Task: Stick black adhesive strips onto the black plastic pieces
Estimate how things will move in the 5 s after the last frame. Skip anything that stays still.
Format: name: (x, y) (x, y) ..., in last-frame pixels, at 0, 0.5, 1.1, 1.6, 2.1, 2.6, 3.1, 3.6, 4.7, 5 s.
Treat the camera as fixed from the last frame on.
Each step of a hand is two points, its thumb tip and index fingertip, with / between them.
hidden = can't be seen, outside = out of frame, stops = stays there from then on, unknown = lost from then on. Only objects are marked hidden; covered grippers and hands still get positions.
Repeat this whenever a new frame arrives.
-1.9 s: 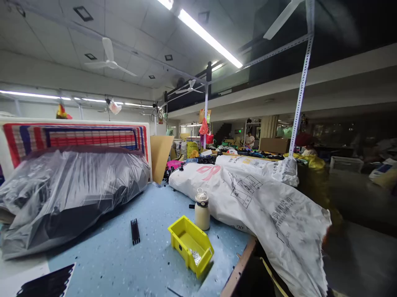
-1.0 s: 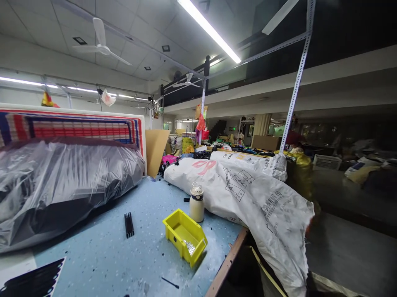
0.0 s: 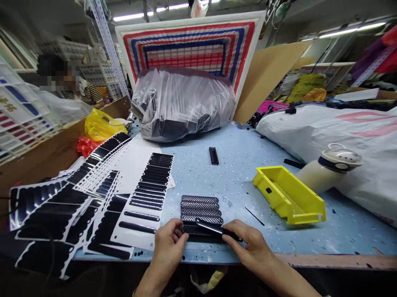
glossy black adhesive strip: (218, 229) (199, 233) (197, 234) (196, 234) (196, 234) (196, 235) stops
long black plastic piece: (204, 238) (197, 238) (194, 238) (194, 238) (195, 238) (195, 238) (195, 238) (197, 239) stops
left hand: (186, 233)/(186, 227) (182, 239)/(187, 230) (183, 239)/(186, 232) (182, 239)/(187, 231) (183, 239)/(187, 232) (181, 235)/(186, 232) (181, 228)/(186, 236) stops
right hand: (226, 233)/(221, 230) (216, 236)/(207, 232) (215, 233)/(206, 232) (215, 233)/(207, 235) (215, 234)/(209, 240) (215, 235)/(209, 244) (215, 235)/(210, 247) (214, 236)/(208, 242) (214, 238)/(205, 234) (216, 239)/(206, 233)

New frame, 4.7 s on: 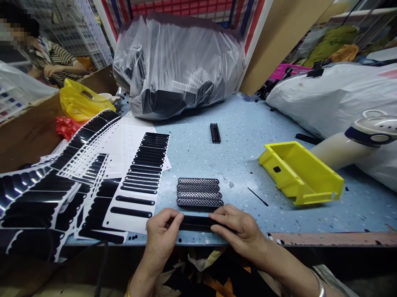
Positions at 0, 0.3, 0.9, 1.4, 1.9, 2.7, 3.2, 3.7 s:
glossy black adhesive strip: (196, 220) (197, 220) (205, 223) (202, 224) (195, 230) hidden hidden (206, 233)
long black plastic piece: (196, 227) (197, 226) (205, 228) (202, 230) (195, 236) hidden hidden (206, 238)
right hand: (213, 222)/(203, 218) (215, 223)/(204, 217) (241, 228)/(240, 228) (222, 215)/(230, 233) (206, 220)/(215, 223) unknown

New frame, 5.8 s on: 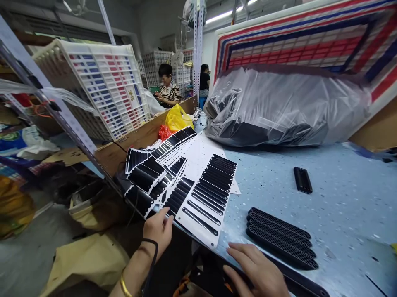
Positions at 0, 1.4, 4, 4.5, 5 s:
white backing sheet of black adhesive strips: (208, 196) (217, 198) (212, 201) stops
glossy black adhesive strip: (200, 221) hidden (291, 263) (359, 275) (301, 258)
left hand: (173, 217)/(175, 213) (194, 214)/(197, 221) unknown

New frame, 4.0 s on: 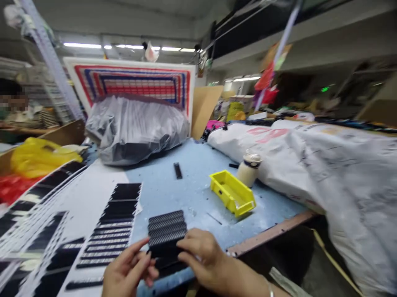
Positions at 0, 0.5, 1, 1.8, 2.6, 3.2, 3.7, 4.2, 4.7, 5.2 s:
glossy black adhesive strip: (166, 247) (192, 219) (181, 230) (166, 238) (165, 239) stops
right hand: (178, 254)/(174, 255) (193, 224)/(188, 225) (182, 230)/(178, 231) (175, 229)/(168, 233) (175, 230)/(170, 237) stops

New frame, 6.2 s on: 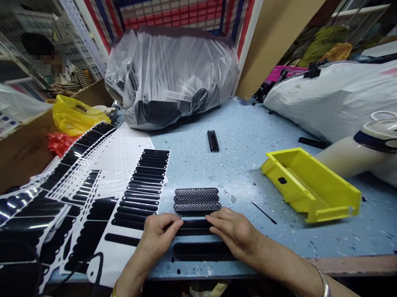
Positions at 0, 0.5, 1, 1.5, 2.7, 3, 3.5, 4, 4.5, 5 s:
glossy black adhesive strip: (195, 223) (195, 222) (202, 225) (205, 225) stops
long black plastic piece: (195, 229) (195, 229) (204, 231) (206, 232) stops
left hand: (181, 221)/(183, 229) (180, 220)/(182, 227) (198, 227)/(202, 227) (197, 228)/(201, 229) (202, 230)/(211, 228) (201, 230)/(212, 218) (202, 231)/(211, 218) (202, 231)/(210, 228) stops
right hand: (214, 226)/(201, 223) (211, 226)/(202, 222) (216, 231)/(208, 225) (229, 234)/(223, 223) (223, 227)/(220, 231) (222, 228)/(218, 228) (222, 227)/(216, 227) (225, 230)/(216, 226) (227, 229)/(218, 220) (226, 230)/(218, 221)

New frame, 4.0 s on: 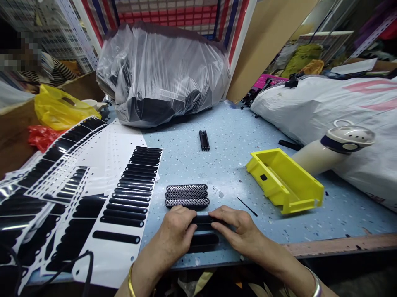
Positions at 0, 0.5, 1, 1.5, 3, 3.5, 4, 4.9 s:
glossy black adhesive strip: (197, 219) (197, 219) (197, 219) (197, 220) (188, 222) stops
long black plastic piece: (198, 225) (198, 225) (198, 225) (198, 225) (188, 225) stops
thin black pick tool: (247, 206) (247, 206) (247, 206) (247, 206) (227, 225) (219, 220) (216, 222) (238, 207)
left hand: (192, 224)/(199, 221) (192, 223)/(199, 220) (192, 224)/(199, 222) (192, 224)/(199, 222) (202, 228)/(208, 222) (202, 226)/(206, 227) stops
right hand: (213, 222)/(205, 219) (215, 221)/(207, 213) (214, 222)/(207, 214) (215, 222)/(205, 217) (234, 224)/(229, 232) (224, 218)/(222, 231) (217, 220)/(219, 231) (237, 209)/(232, 213)

